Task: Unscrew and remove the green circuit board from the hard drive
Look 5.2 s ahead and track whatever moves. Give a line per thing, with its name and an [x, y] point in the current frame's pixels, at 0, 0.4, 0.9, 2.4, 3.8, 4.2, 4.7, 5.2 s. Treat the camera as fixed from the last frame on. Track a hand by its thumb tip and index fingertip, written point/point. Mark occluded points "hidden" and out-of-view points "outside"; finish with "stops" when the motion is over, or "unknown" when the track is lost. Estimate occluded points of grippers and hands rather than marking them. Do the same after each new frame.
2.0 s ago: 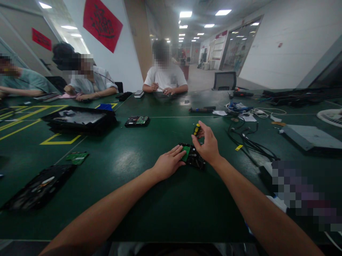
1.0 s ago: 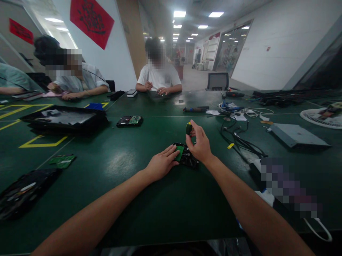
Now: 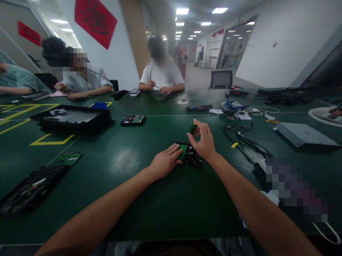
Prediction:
left hand: [181, 160]/[183, 150] [179, 159]/[182, 149] [179, 157]/[181, 148] [180, 158]/[181, 147] [182, 157]/[180, 144] stops
right hand: [190, 134]/[194, 119] [193, 124]/[190, 119] [193, 120]/[192, 119] [187, 121]/[185, 122] [187, 121]/[184, 124] [185, 121]/[185, 124] [186, 121]/[188, 126] [186, 122]/[183, 125]

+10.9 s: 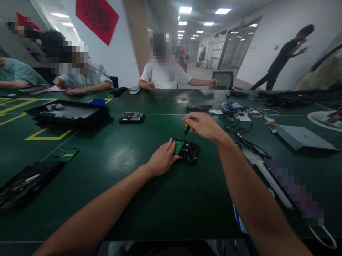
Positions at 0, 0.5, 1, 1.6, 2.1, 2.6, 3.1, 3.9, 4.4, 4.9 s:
left hand: [179, 156]/[176, 142] [179, 156]/[177, 143] [179, 156]/[176, 142] [179, 156]/[177, 143] [179, 157]/[182, 148] stops

